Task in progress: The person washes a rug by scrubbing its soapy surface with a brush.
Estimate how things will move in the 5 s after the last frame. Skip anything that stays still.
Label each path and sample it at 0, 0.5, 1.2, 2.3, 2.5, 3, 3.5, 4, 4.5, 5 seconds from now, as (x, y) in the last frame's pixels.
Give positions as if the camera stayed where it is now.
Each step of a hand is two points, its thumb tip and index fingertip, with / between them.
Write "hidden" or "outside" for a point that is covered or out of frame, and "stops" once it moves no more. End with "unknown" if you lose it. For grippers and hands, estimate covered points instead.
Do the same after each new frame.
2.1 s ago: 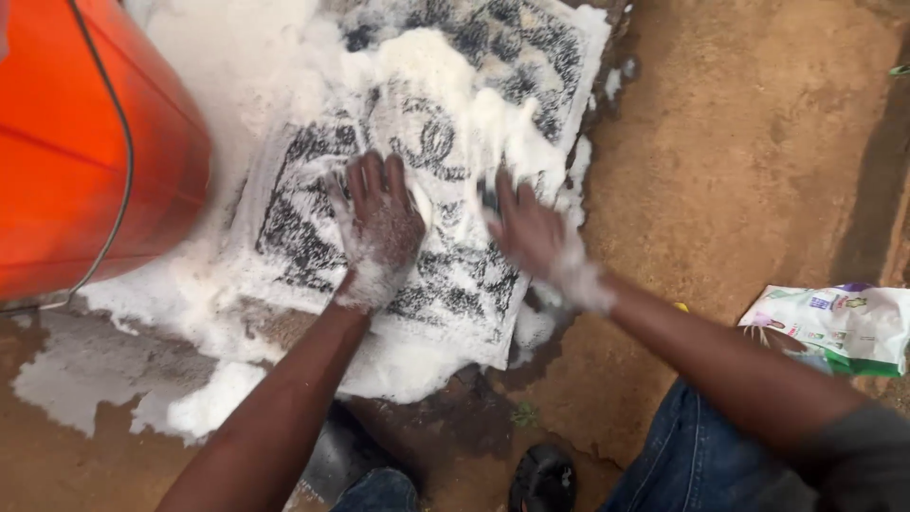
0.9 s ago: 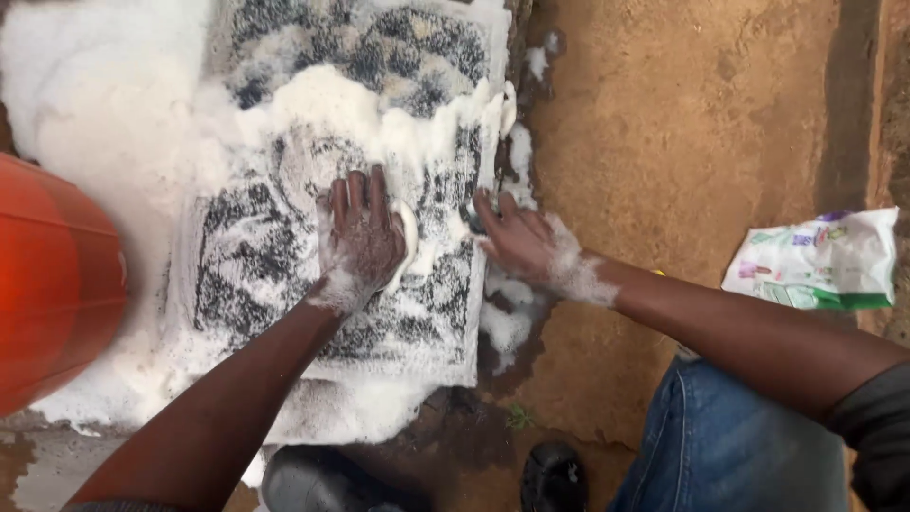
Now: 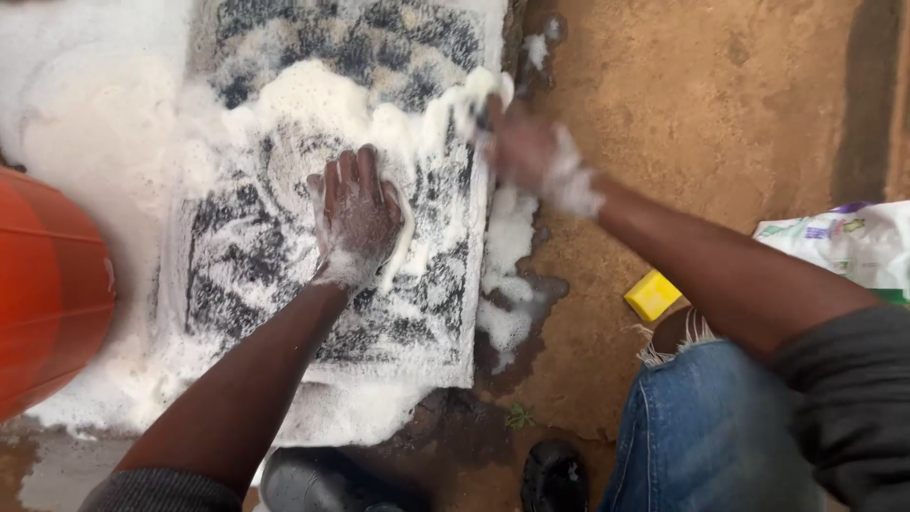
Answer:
small dark scrubbing brush: (483, 122) (459, 100) (434, 153) (425, 144) (428, 222) (427, 217) (427, 198) (431, 183) (443, 130) (477, 99)
left hand: (383, 188)/(368, 154) (384, 188)/(369, 155) (380, 185)/(362, 155) (358, 199)/(353, 161) (357, 201)/(352, 164) (359, 200)/(354, 162) (355, 197)/(352, 163) (358, 195)/(361, 164) stops
right hand: (490, 169)/(491, 119) (468, 131)/(474, 82) (444, 178)/(443, 130) (436, 171)/(428, 121) (439, 241)/(422, 189) (430, 221)/(429, 174) (423, 209)/(416, 161) (431, 211)/(423, 168) (435, 168)/(433, 122) (460, 134)/(469, 87)

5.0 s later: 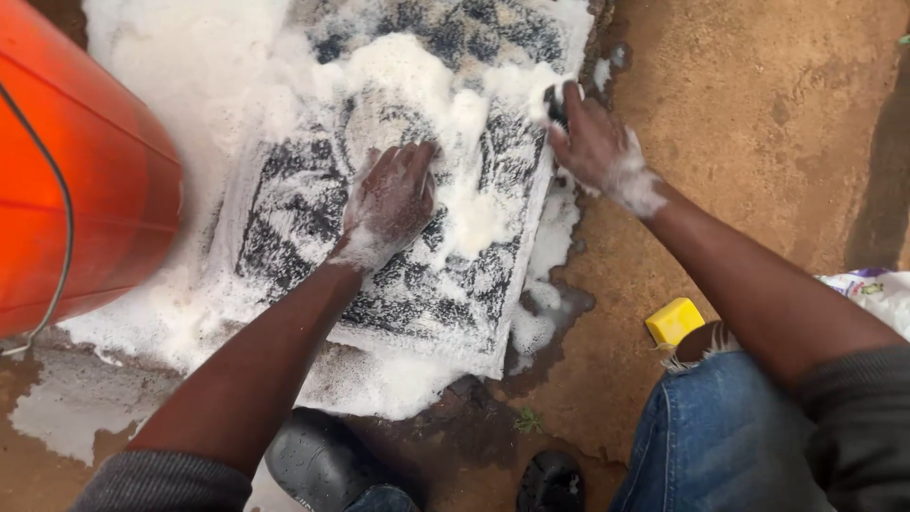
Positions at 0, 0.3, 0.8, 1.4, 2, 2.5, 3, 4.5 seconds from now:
small dark scrubbing brush: (556, 110) (525, 225) (535, 214) (546, 212) (490, 171) (461, 186) (447, 194) (446, 143)
left hand: (424, 173)/(430, 148) (426, 178)/(429, 146) (426, 172)/(432, 153) (431, 175)/(436, 148) (429, 181)/(433, 151) (428, 178)/(431, 154) (415, 177)/(407, 142) (405, 175)/(400, 132)
right hand: (534, 139)/(550, 97) (527, 228)/(523, 177) (532, 219)/(539, 171) (550, 224)/(544, 177) (495, 186)/(495, 139) (476, 204)/(461, 168) (462, 201)/(452, 160) (456, 160)/(447, 131)

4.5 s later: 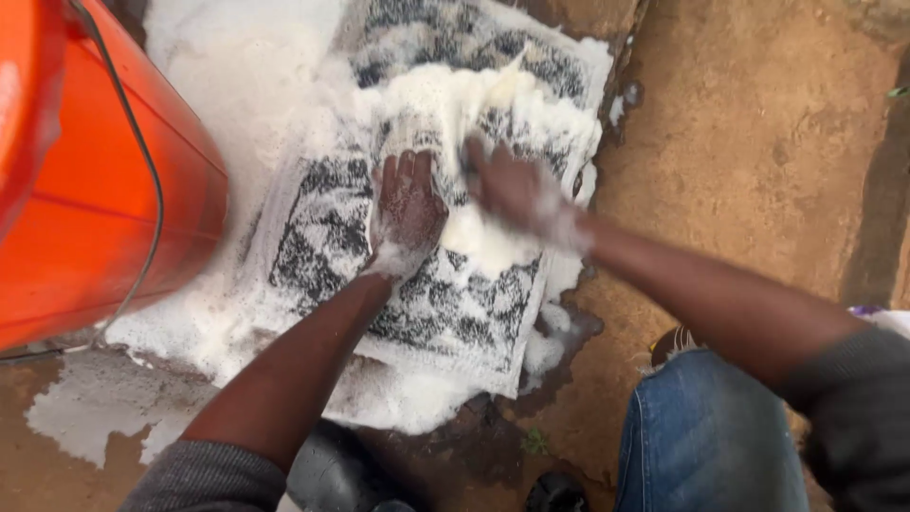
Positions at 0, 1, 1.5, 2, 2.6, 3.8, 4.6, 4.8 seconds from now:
small dark scrubbing brush: (468, 164) (464, 125) (479, 110) (482, 88) (488, 79) (459, 151) (482, 84) (458, 114)
left hand: (426, 192)/(425, 153) (423, 193)/(428, 150) (426, 192)/(425, 150) (429, 195)/(430, 157) (425, 189)/(425, 153) (422, 194)/(427, 161) (404, 166)/(411, 138) (414, 164)/(413, 142)
right hand: (477, 179)/(469, 153) (460, 145)/(468, 115) (476, 135)/(482, 104) (486, 109)/(491, 78) (489, 109)/(498, 77) (461, 160)/(467, 137) (482, 123)/(483, 103) (464, 137)/(464, 118)

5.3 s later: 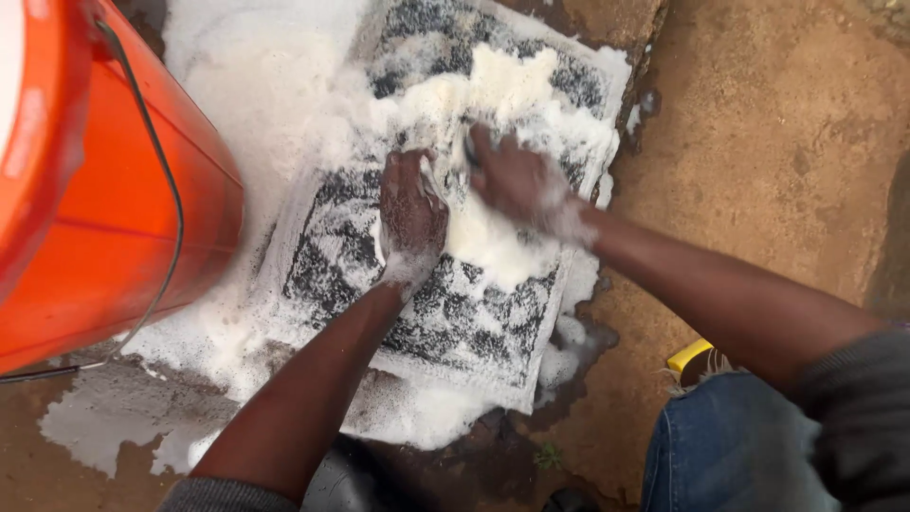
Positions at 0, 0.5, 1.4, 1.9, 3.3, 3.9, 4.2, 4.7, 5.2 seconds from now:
small dark scrubbing brush: (471, 151) (476, 159) (497, 120) (521, 113) (497, 202) (538, 145) (534, 166) (538, 103) (512, 117)
right hand: (474, 172)/(475, 142) (484, 165)/(486, 154) (490, 153)/(498, 129) (515, 146)/(520, 126) (499, 213)/(491, 175) (534, 151)/(542, 127) (527, 180)/(537, 147) (532, 128)/(544, 103) (513, 143)/(520, 116)

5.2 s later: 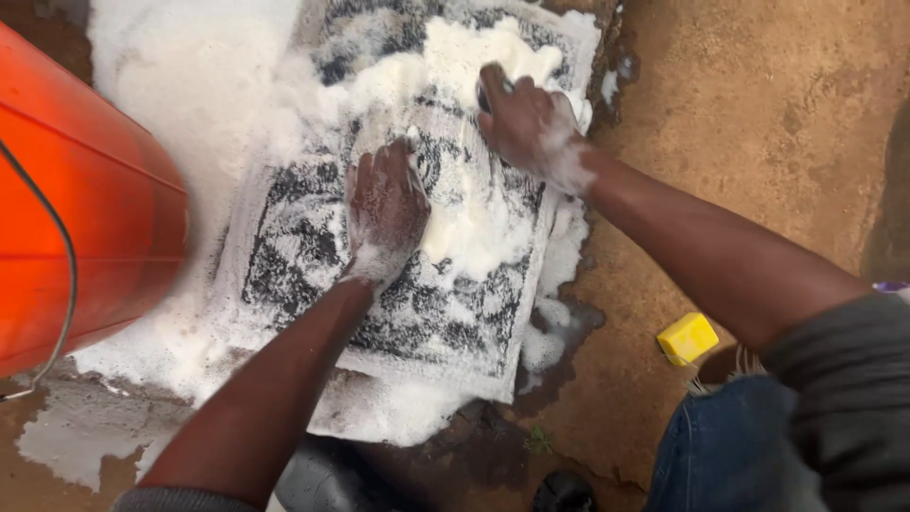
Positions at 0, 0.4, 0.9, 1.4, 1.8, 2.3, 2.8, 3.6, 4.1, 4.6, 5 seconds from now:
small dark scrubbing brush: (483, 98) (466, 181) (450, 167) (425, 147) (424, 191) (439, 140) (445, 125) (434, 113) (458, 92) (459, 113) (464, 229)
left hand: (407, 173)/(405, 143) (408, 181)/(403, 143) (406, 177)/(402, 144) (403, 179)/(397, 144) (400, 180)/(380, 134) (414, 180)/(401, 152) stops
right hand: (486, 126)/(493, 96) (468, 196)/(462, 161) (454, 172)/(451, 151) (427, 154)/(436, 148) (429, 194)/(428, 174) (438, 147)/(445, 121) (452, 135)/(456, 121) (437, 136)/(441, 115) (451, 116)/(462, 84) (455, 140)/(459, 118) (461, 235)/(458, 199)

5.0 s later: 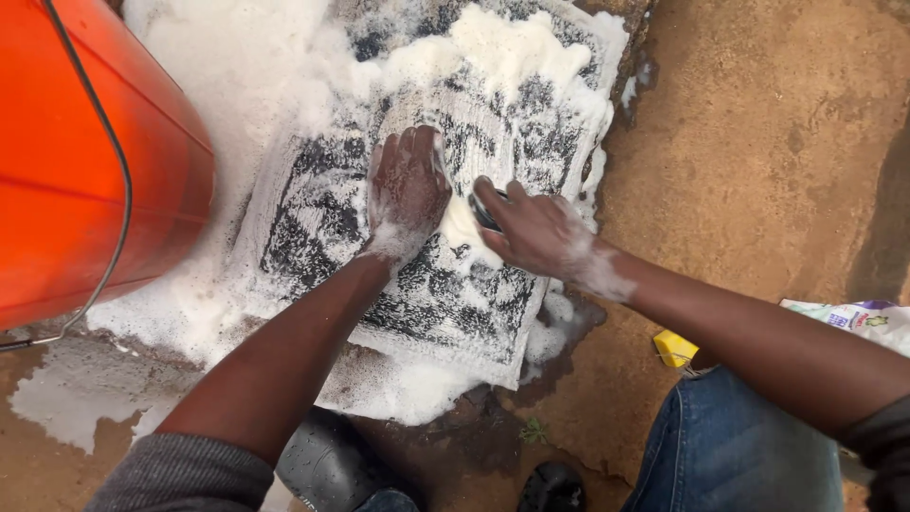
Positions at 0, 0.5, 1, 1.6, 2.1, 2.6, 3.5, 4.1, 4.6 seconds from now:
small dark scrubbing brush: (483, 213) (512, 124) (550, 98) (591, 89) (601, 102) (591, 132) (565, 185) (540, 162) (530, 155)
right hand: (480, 219)/(480, 184) (507, 139)/(516, 117) (540, 117)/(553, 92) (580, 105)/(595, 82) (586, 121)/(600, 104) (580, 143)/(592, 123) (559, 197)/(567, 170) (543, 149)/(549, 171) (536, 152)/(543, 149)

